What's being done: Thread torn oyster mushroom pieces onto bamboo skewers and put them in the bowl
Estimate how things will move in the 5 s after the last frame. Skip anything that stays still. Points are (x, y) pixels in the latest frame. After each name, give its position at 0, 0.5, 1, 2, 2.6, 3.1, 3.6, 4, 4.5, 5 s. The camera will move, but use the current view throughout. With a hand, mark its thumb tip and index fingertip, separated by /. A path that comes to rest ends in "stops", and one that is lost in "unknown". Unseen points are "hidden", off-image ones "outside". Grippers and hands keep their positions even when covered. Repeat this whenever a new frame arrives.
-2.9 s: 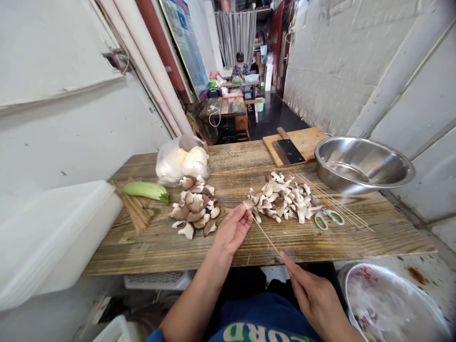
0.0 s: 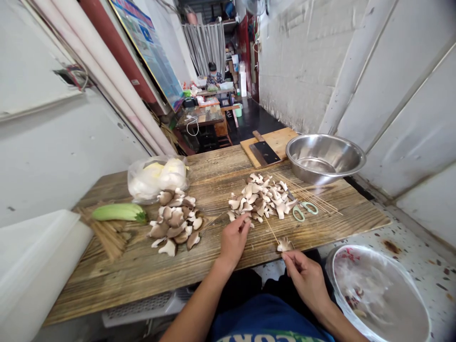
bamboo skewer: (274, 235) (274, 237) (265, 239) (259, 243) (260, 245) (261, 244) (261, 244) (261, 244) (267, 239) (267, 236)
white-stemmed oyster mushroom piece: (284, 245) (283, 247) (277, 251) (275, 257) (276, 258) (276, 259) (274, 256) (274, 256) (276, 247) (273, 243)
pale oyster mushroom piece: (249, 222) (247, 228) (239, 220) (239, 220) (241, 221) (243, 221) (247, 224) (247, 224) (268, 241) (266, 236)
left hand: (252, 224)/(252, 215) (249, 232)/(253, 228) (242, 223)/(244, 221) (238, 223)/(237, 222) (241, 225)/(238, 224) (244, 227)/(239, 228) (248, 229)/(246, 227) (248, 230)/(247, 228) (259, 239)/(258, 227) (266, 240)/(265, 233)
right hand: (285, 256)/(283, 263) (285, 256)/(283, 265) (280, 263)/(276, 267) (278, 270)/(275, 275) (279, 271)/(276, 278) (280, 271)/(278, 282) (278, 269)/(276, 279) (277, 268)/(275, 277) (278, 259)/(273, 261) (275, 252)/(271, 255)

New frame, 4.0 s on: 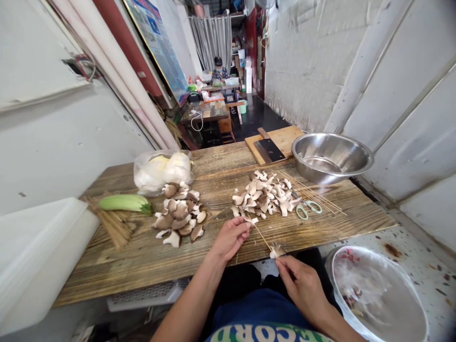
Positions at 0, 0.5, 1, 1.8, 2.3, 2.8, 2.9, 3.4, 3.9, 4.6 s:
bamboo skewer: (264, 239) (270, 235) (270, 232) (273, 228) (272, 231) (259, 238) stops
white-stemmed oyster mushroom piece: (276, 252) (279, 243) (277, 239) (281, 238) (280, 240) (272, 249) stops
pale oyster mushroom piece: (251, 219) (271, 237) (269, 232) (274, 231) (272, 233) (263, 244) stops
left hand: (252, 225)/(251, 223) (262, 234)/(262, 222) (269, 236)/(268, 229) (241, 216)/(244, 209) (247, 216)/(241, 220) (243, 219)/(243, 221) (243, 221)/(243, 219) (239, 216)/(239, 215) (240, 216)/(238, 215) (242, 220)/(241, 219)
right hand: (280, 264)/(277, 272) (281, 254)/(276, 256) (278, 248)/(274, 250) (282, 253)/(275, 250) (282, 257)/(275, 253) (278, 266)/(270, 263) (277, 267)/(269, 263) (278, 265)/(269, 261) (279, 267)/(269, 261) (280, 269)/(269, 262)

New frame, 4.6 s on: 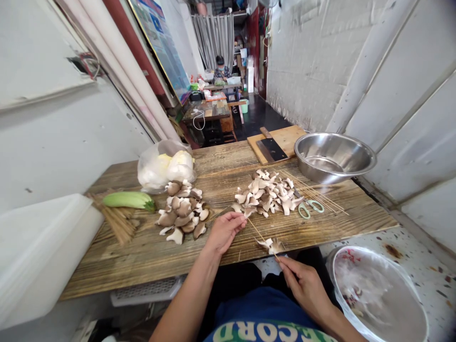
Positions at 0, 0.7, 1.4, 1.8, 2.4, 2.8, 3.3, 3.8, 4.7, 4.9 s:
bamboo skewer: (263, 238) (266, 235) (269, 229) (272, 228) (269, 230) (258, 234) (257, 236) (269, 231) stops
white-stemmed oyster mushroom piece: (276, 248) (276, 244) (278, 238) (282, 238) (279, 239) (272, 245) (269, 244) (280, 240) stops
pale oyster mushroom piece: (266, 243) (268, 238) (273, 234) (276, 232) (273, 234) (265, 241) (263, 241) (274, 236) stops
gray-brown oyster mushroom piece: (248, 212) (262, 223) (269, 228) (272, 227) (269, 230) (261, 237) (259, 238) (270, 232) stops
fan-shaped oyster mushroom piece: (237, 207) (237, 207) (237, 207) (237, 209) (239, 218) (235, 216) (235, 212) hidden hidden hidden
left hand: (245, 218)/(243, 217) (259, 228)/(257, 226) (248, 216)/(248, 216) (234, 209)/(237, 199) (233, 219)/(234, 218) (234, 213)/(233, 210) (235, 215)/(234, 204) (227, 206)/(232, 199) (244, 210)/(247, 196) (240, 208)/(244, 199)
right hand: (282, 266)/(271, 259) (283, 261)/(272, 255) (284, 254)/(274, 249) (287, 255)/(277, 248) (284, 256)/(274, 251) (278, 261)/(267, 259) (276, 260)/(266, 260) (285, 256)/(275, 251) stops

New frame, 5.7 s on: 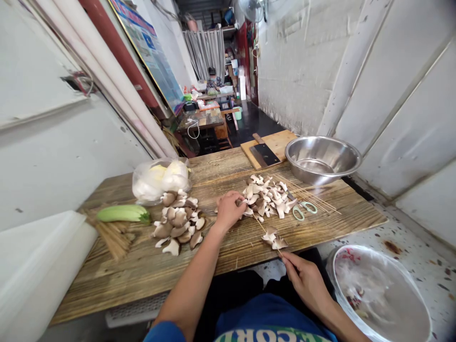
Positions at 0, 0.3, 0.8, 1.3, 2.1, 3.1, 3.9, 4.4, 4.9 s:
brown-capped oyster mushroom piece: (240, 201) (237, 203) (246, 212) (245, 213) (243, 212) (246, 213) (237, 225) (240, 223) (238, 219)
left hand: (245, 203)/(245, 202) (241, 203)/(240, 202) (244, 213)/(244, 208) (244, 213)/(243, 209) (243, 211)/(245, 217) (246, 215)/(247, 208) (230, 216)/(234, 213) (243, 227)/(244, 225) unknown

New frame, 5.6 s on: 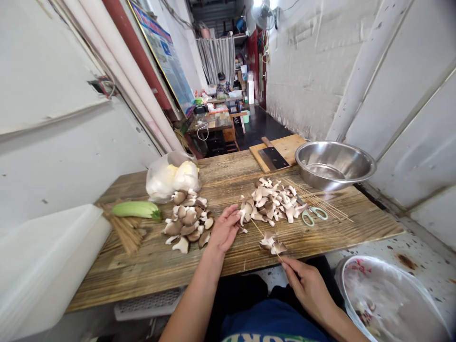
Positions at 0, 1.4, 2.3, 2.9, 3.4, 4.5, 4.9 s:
bamboo skewer: (266, 239) (266, 239) (266, 239) (267, 240) (267, 241) (280, 226) (277, 229)
white-stemmed oyster mushroom piece: (276, 249) (278, 248) (278, 249) (278, 249) (277, 250) (290, 235) (287, 239)
pale oyster mushroom piece: (271, 244) (272, 244) (272, 244) (272, 245) (272, 245) (285, 230) (282, 234)
gray-brown oyster mushroom piece: (266, 241) (268, 241) (268, 241) (267, 241) (267, 242) (280, 227) (277, 230)
brown-capped oyster mushroom piece: (244, 214) (246, 214) (247, 215) (248, 215) (249, 217) (274, 221) (270, 225)
left hand: (241, 214)/(237, 206) (245, 213)/(243, 214) (247, 214)/(244, 215) (249, 215)/(246, 217) (252, 218)/(249, 220) (230, 213)/(229, 213) (226, 229)/(225, 227)
right hand: (284, 265)/(274, 260) (285, 266)/(274, 260) (285, 266)/(274, 260) (284, 267)/(273, 261) (283, 267)/(272, 262) (294, 252)/(287, 247) (292, 257)/(285, 251)

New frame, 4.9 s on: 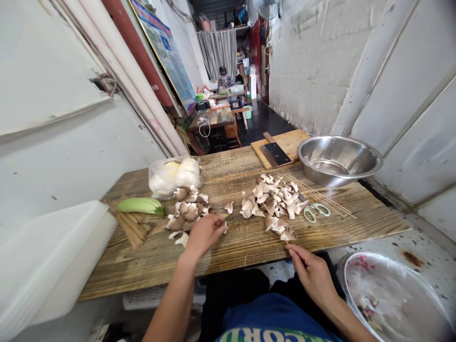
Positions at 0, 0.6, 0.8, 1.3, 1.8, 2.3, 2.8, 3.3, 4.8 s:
bamboo skewer: (278, 225) (261, 237) (261, 239) (255, 241) (250, 244) (252, 242) (254, 241) (258, 241) (263, 231)
white-stemmed oyster mushroom piece: (287, 235) (273, 246) (273, 246) (267, 249) (263, 251) (264, 250) (266, 250) (270, 250) (273, 239)
pale oyster mushroom piece: (282, 230) (267, 241) (267, 242) (261, 246) (257, 248) (258, 246) (259, 245) (263, 246) (268, 234)
gray-brown oyster mushroom piece: (278, 226) (262, 238) (262, 239) (257, 243) (253, 245) (254, 244) (255, 243) (259, 242) (264, 231)
brown-capped oyster mushroom piece: (271, 221) (255, 236) (254, 237) (249, 241) (245, 244) (246, 242) (248, 241) (251, 240) (256, 228)
small thin oyster mushroom piece: (225, 228) (231, 223) (233, 224) (232, 224) (231, 219) (236, 219) (238, 219) (248, 221) (257, 216)
left hand: (227, 225)/(225, 223) (231, 226)/(229, 231) (233, 226)/(231, 230) (230, 224)/(230, 222) (229, 225)/(228, 224) (233, 223)/(232, 223) (236, 224)/(236, 224) (242, 227)/(244, 227) (244, 216)/(247, 214)
right hand: (292, 253)/(285, 247) (280, 263)/(272, 260) (278, 261)/(271, 264) (274, 264)/(269, 272) (270, 266)/(267, 276) (271, 264)/(267, 275) (273, 264)/(268, 275) (275, 265)/(269, 273) (279, 254)/(269, 251)

